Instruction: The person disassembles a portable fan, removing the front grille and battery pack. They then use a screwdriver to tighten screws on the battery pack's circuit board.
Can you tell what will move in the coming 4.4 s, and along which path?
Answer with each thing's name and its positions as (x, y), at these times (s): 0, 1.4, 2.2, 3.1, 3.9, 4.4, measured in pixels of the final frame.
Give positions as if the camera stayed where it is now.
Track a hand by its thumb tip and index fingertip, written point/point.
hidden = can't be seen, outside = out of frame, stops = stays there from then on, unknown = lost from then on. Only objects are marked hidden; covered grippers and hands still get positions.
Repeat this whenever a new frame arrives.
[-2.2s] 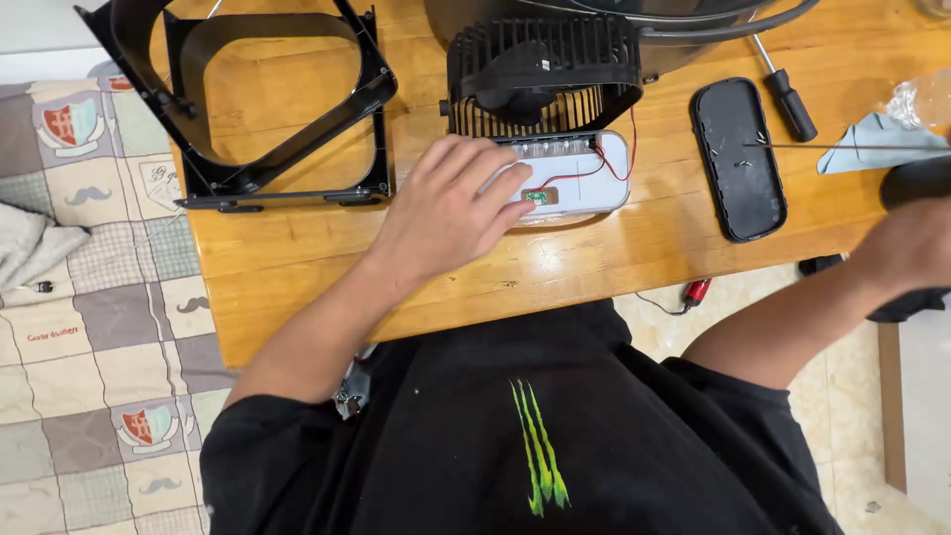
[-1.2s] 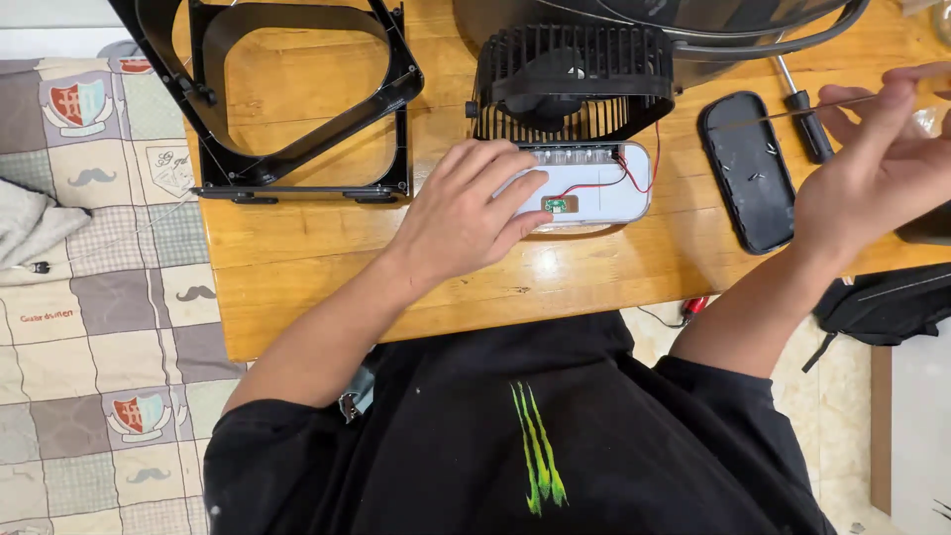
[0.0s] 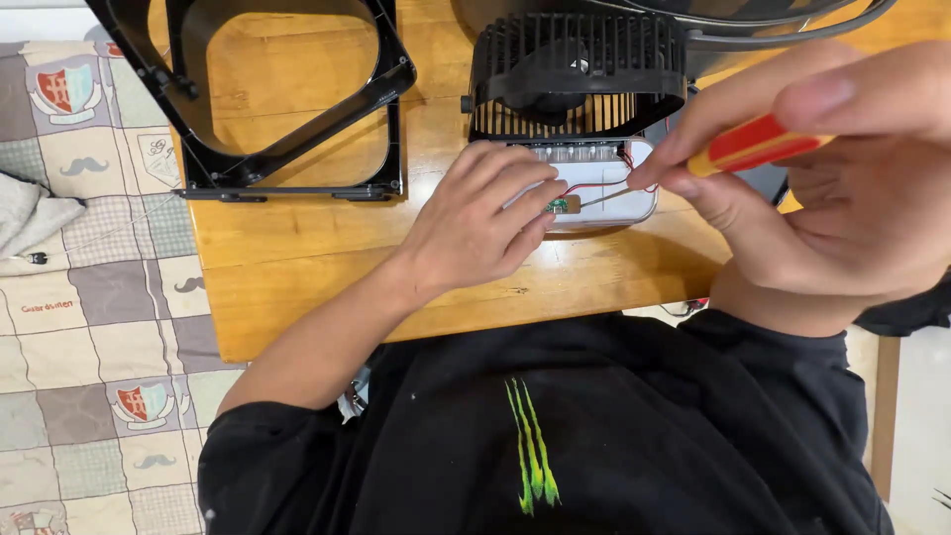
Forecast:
red and yellow screwdriver: (710, 160) (697, 172) (698, 207) (708, 192) (733, 215) (712, 208)
left hand: (552, 210)/(560, 187) (551, 200)/(569, 196) (548, 203)/(568, 197) (553, 205)/(569, 194) (548, 207)/(564, 195) (577, 220)/(588, 193)
right hand: (683, 174)/(779, 78) (683, 181)/(678, 166) (741, 256)/(777, 207) (730, 203)/(738, 210) (685, 232)/(734, 248) (697, 197)/(701, 243)

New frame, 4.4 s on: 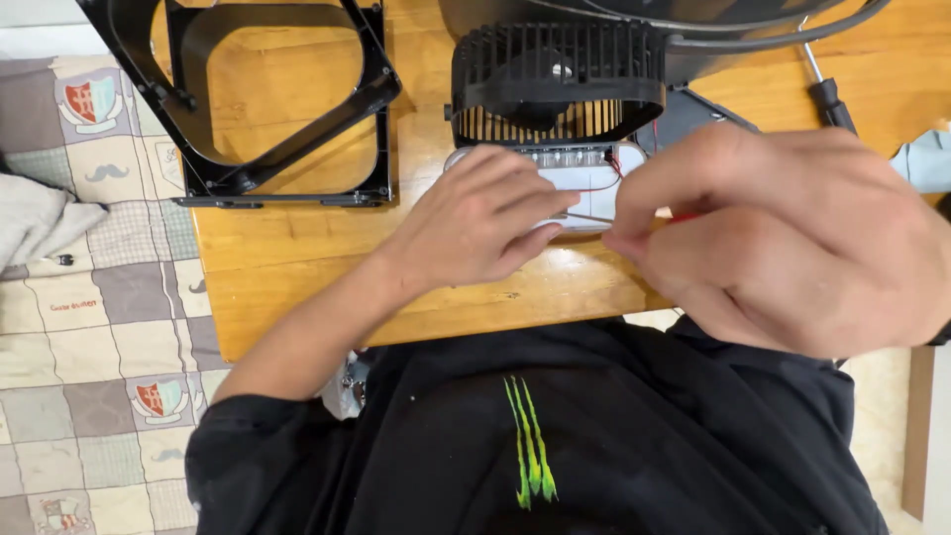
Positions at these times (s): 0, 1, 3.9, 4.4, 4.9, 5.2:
red and yellow screwdriver: (672, 221) (687, 208) hidden (873, 90) (882, 103) (862, 229)
left hand: (561, 228)/(572, 200) (537, 209)/(577, 206) (549, 198)/(587, 191) (552, 196)/(582, 189) (550, 197)/(584, 189) (532, 187)/(576, 193)
right hand: (656, 210)/(661, 257) (641, 230)/(663, 243) unknown

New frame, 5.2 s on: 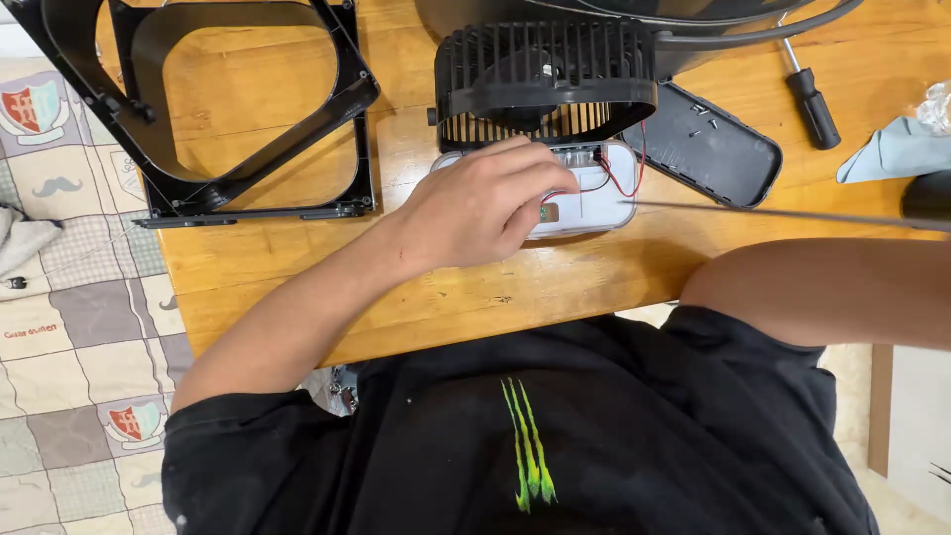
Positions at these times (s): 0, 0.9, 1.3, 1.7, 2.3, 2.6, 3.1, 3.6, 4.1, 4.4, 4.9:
red and yellow screwdriver: (847, 218) (652, 207) (656, 211) (642, 215) (634, 206) (627, 233) (640, 219) (639, 201) (662, 209) (661, 231) (620, 202)
left hand: (526, 191)/(571, 195) (518, 195)/(533, 216) (517, 193)/(534, 216) (515, 194)/(532, 215) (516, 191)/(531, 216) (516, 192)/(531, 217) (516, 192)/(532, 215) (517, 190)/(534, 214) (520, 194)/(534, 219) (517, 192)/(532, 216) (561, 224)/(562, 222)
right hand: (853, 271)/(866, 224) (666, 214)/(706, 273) (647, 228)/(701, 286) (611, 245)/(645, 266) (645, 237)/(655, 193) (692, 252)/(645, 233) (686, 256)/(666, 213) (669, 257)/(668, 201) (603, 237)/(619, 237) (627, 248)/(627, 262) (642, 216)/(654, 216)

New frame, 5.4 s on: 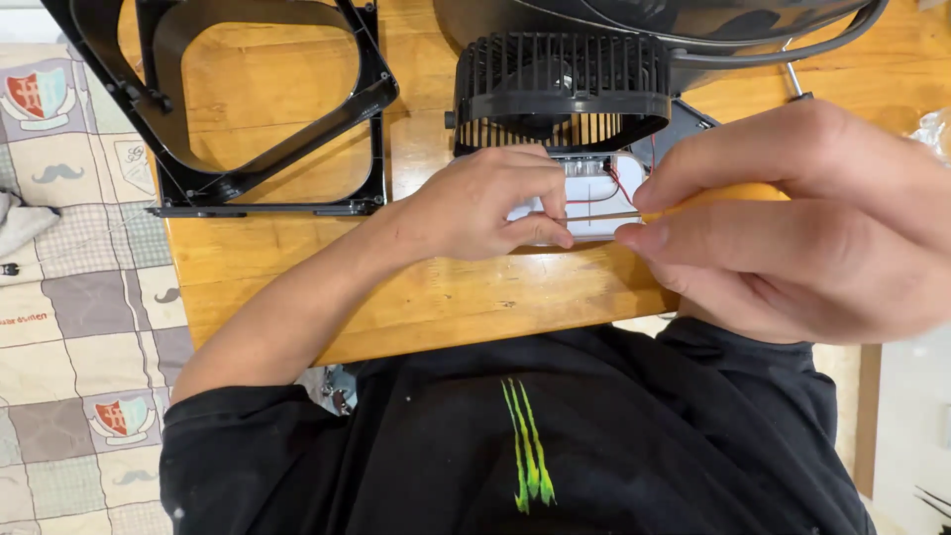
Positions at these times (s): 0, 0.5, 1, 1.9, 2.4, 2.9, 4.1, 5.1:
red and yellow screwdriver: (687, 202) (681, 201) (663, 223) (713, 221) (765, 251) (721, 229) stops
left hand: (574, 242)/(547, 228) (574, 253)/(539, 220) (566, 215)/(541, 214) (561, 193)/(551, 217) stops
right hand: (636, 218)/(654, 228) (640, 223)/(639, 224) (660, 219)/(667, 249) (678, 240)/(691, 265) (706, 278)/(769, 299) (690, 252)/(738, 275) (691, 253)/(747, 281) (692, 257)/(738, 280)

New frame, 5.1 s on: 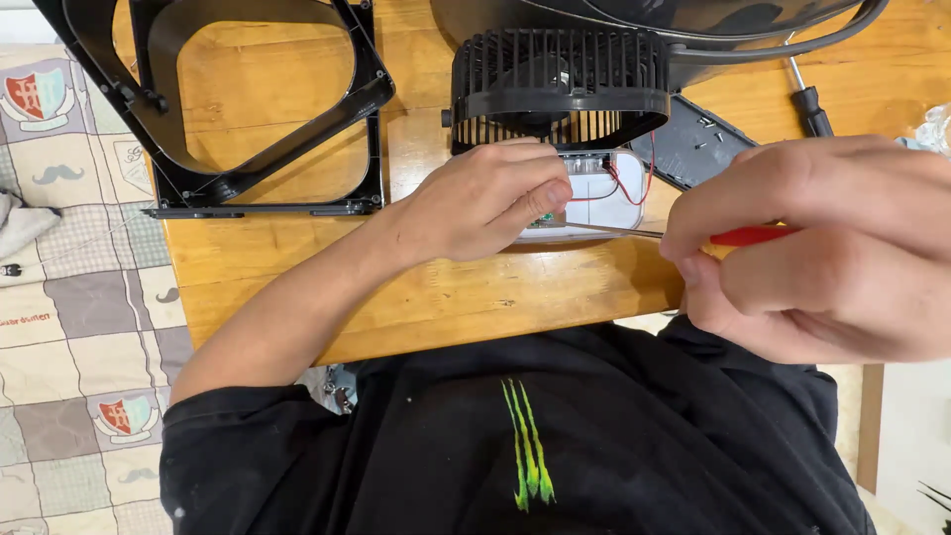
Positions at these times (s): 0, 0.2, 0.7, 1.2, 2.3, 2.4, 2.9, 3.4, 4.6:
left hand: (563, 188)/(557, 214) (563, 187)/(556, 213) (564, 188)/(555, 214) (570, 201)/(546, 215) stops
right hand: (690, 259)/(736, 283) (688, 258)/(740, 286) (692, 254)/(744, 286) (689, 253)/(741, 282) (675, 244)/(725, 277) (661, 245)/(710, 275) (661, 247)/(695, 279) (671, 253)/(712, 282) (672, 261)/(727, 281)

